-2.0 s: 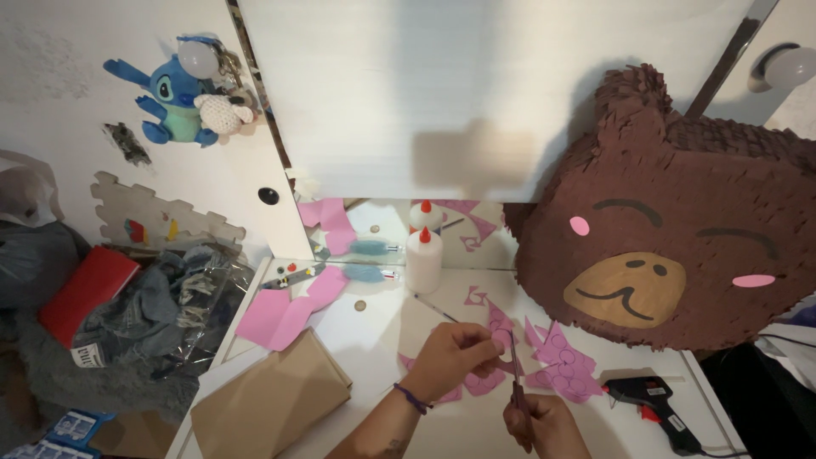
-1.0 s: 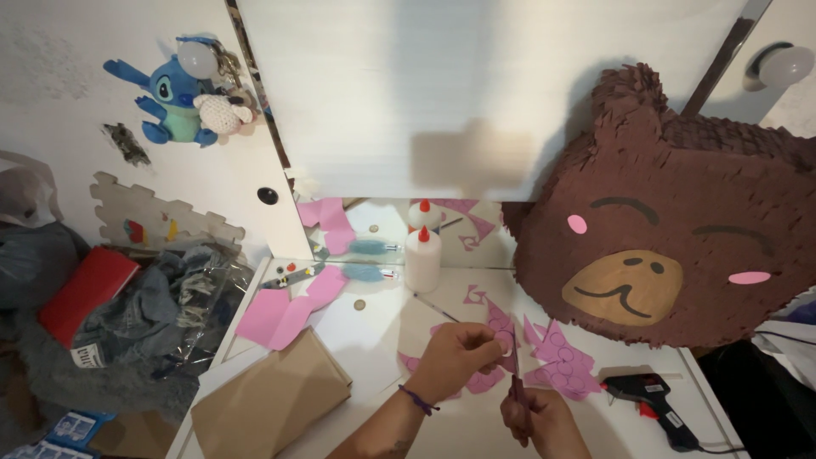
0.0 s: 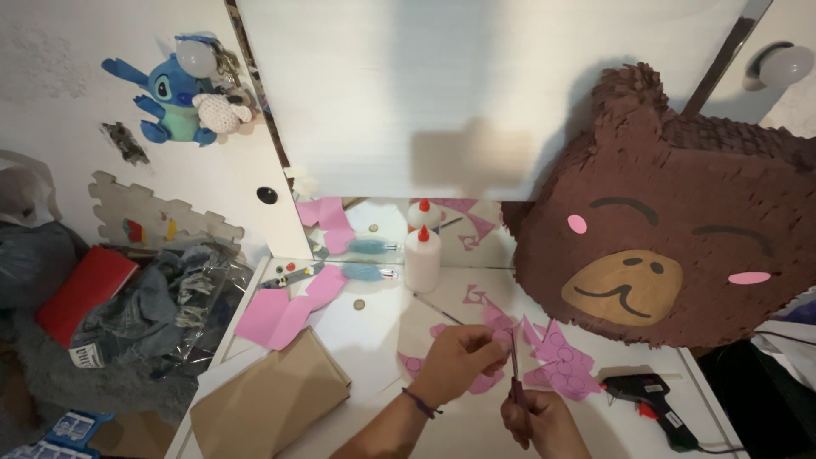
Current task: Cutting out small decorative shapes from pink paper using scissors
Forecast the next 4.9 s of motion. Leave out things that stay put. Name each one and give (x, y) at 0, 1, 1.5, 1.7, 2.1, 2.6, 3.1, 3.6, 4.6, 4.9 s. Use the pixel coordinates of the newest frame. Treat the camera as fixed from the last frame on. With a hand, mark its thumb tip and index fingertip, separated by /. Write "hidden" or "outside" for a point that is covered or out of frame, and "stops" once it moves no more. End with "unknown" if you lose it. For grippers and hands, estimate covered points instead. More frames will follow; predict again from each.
small pink paper cutout: (502, 339) (503, 340) (502, 340) (502, 339) (504, 342) (505, 342) (508, 342) (507, 342) (452, 335) (440, 333)
left hand: (506, 344)/(499, 362) (503, 343)/(497, 357) (501, 344)/(498, 357) (498, 342)/(498, 353) (499, 348)/(496, 362) (502, 344)/(501, 353) (502, 342)/(500, 353) (498, 335)/(500, 346) (452, 317)/(462, 321) (498, 367)/(517, 353)
right hand: (503, 406)/(511, 422) (510, 414)/(515, 424) (516, 420)/(520, 426) (508, 410)/(518, 427) (507, 412)/(510, 422) (507, 408)/(517, 424) (510, 406)/(522, 426) (514, 397)/(518, 421) (511, 403)/(526, 423) (501, 396)/(515, 424)

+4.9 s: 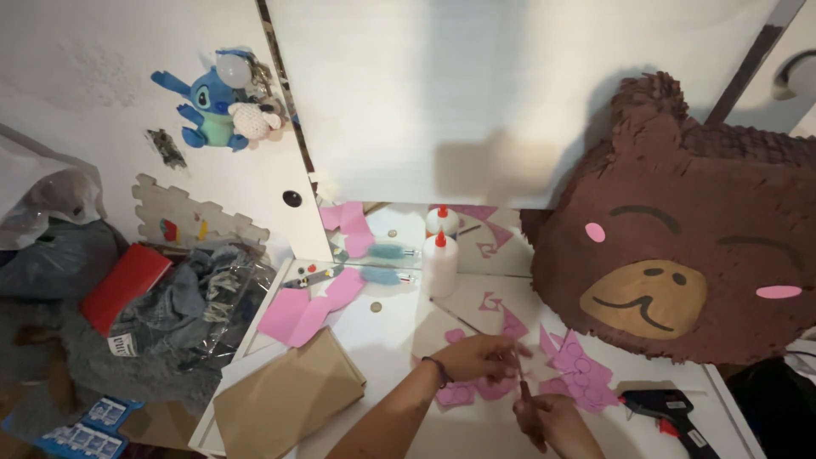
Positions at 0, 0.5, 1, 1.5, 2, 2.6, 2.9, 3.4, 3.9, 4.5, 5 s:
scissors: (523, 382) (538, 410) (561, 404) (603, 422) (627, 407) (613, 327) (581, 383) (522, 382) (526, 367) stops
pointed pink paper sheet with drawn circles: (575, 363) (575, 363) (575, 363) (583, 374) (579, 355) (552, 333) (540, 303) (531, 276) (534, 276) (537, 277) (543, 284)
thin pink paper scrap: (520, 352) (504, 284) (487, 289) stops
left hand: (511, 371)/(530, 358) (500, 300)/(507, 299) (551, 343)/(545, 330) (567, 359)/(552, 358) (539, 326)/(535, 336) (500, 344)/(504, 346) (491, 330)/(498, 329) (507, 332)/(508, 336) (517, 335)/(515, 342) (517, 338)/(515, 348) (513, 336)/(513, 341)
right hand: (513, 401)/(527, 430) (528, 435)/(548, 453) (538, 428)/(567, 432) (575, 433)/(589, 434) (581, 397)/(612, 394) (564, 340)/(597, 324) (570, 373)/(557, 363) (516, 419)/(502, 420) (515, 409)/(508, 408) (519, 398)/(509, 399) (524, 407)/(527, 416)

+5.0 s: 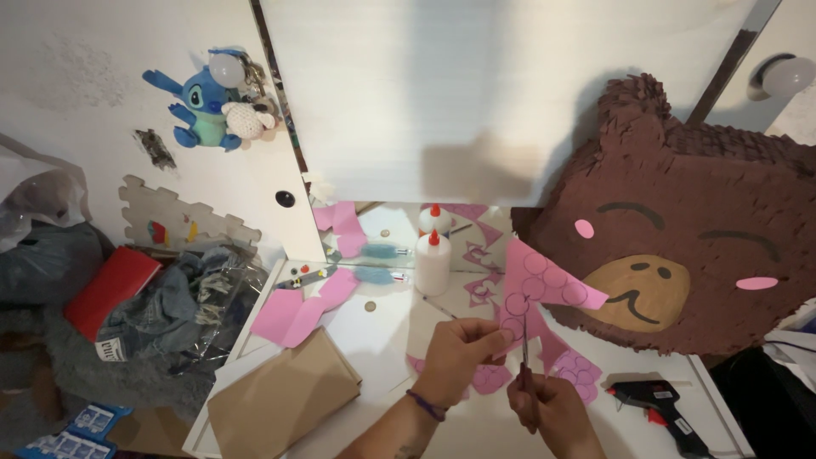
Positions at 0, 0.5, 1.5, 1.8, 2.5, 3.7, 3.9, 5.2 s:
scissors: (525, 365) (527, 364) (527, 366) (525, 368) (524, 374) (503, 434) (537, 414) (526, 370)
pointed pink paper sheet with drawn circles: (539, 282) (551, 289) (560, 308) (561, 314) (560, 337) (545, 347) (537, 353) (549, 364)
left hand: (510, 334)/(510, 339) (511, 336)/(513, 338) (508, 336)/(508, 343) (505, 335)/(507, 342) (498, 328)/(501, 346) (493, 319)/(494, 336) (490, 320)/(491, 335) (506, 332)/(485, 353)
right hand: (520, 404)/(523, 412) (521, 405)/(519, 409) (522, 408)/(523, 415) (518, 406)/(524, 415) (517, 410)/(522, 419) (503, 433)/(501, 436) (536, 439)/(529, 440) (519, 403)/(519, 411)

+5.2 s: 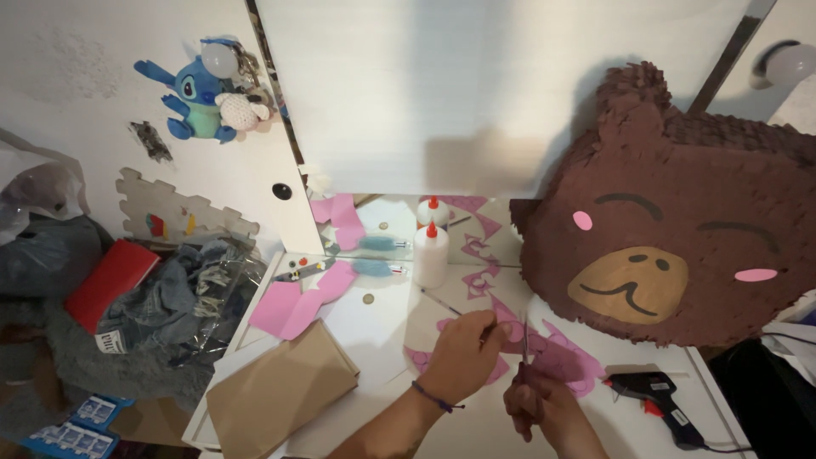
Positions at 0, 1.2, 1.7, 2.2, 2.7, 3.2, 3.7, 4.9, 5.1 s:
pointed pink paper sheet with drawn circles: (548, 357) (534, 361) (529, 358) (521, 357) (519, 358) (516, 360) (510, 360) (503, 362) (501, 362)

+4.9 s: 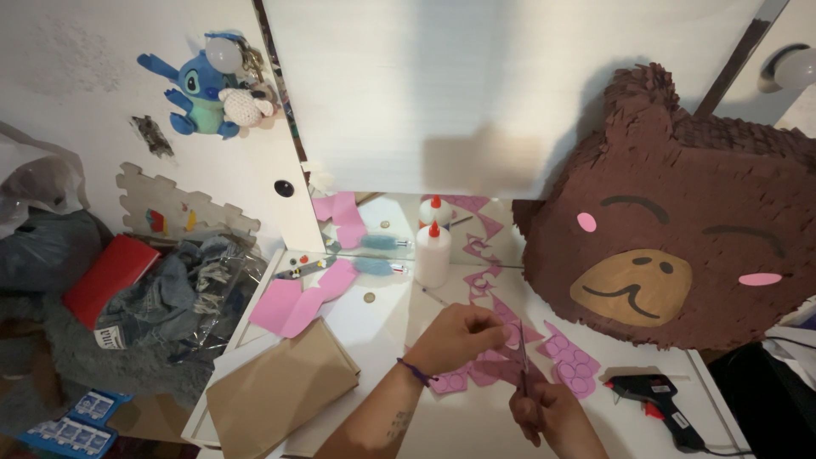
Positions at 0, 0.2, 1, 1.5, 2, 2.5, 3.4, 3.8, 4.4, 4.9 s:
scissors: (524, 371) (524, 370) (524, 368) (526, 368) (526, 367) (528, 368) (527, 366) (528, 371) (548, 370) (526, 386)
pointed pink paper sheet with drawn circles: (505, 362) (504, 362) (506, 359) (506, 359) (505, 360) (505, 362) (504, 364) (504, 372) (516, 388) (506, 383)
small pink paper cutout: hidden hidden hidden hidden hidden (513, 334) (512, 333) (512, 334) (453, 322) (453, 323)
left hand: (511, 331)/(494, 349) (507, 330)/(499, 347) (511, 334)/(490, 352) (504, 329)/(505, 345) (505, 333)/(506, 345) (508, 332)/(507, 345) (513, 334)/(501, 354) (513, 333)/(498, 354) (445, 324)/(444, 325) (447, 313)/(457, 314)
right hand: (520, 408)/(522, 419) (516, 402)/(517, 416) (517, 398)/(520, 412) (516, 394)/(525, 413) (512, 394)/(517, 408) (514, 392)/(523, 415) (515, 392)/(520, 409) (516, 395)/(533, 421) (545, 387)/(551, 384) (529, 406)/(537, 380)

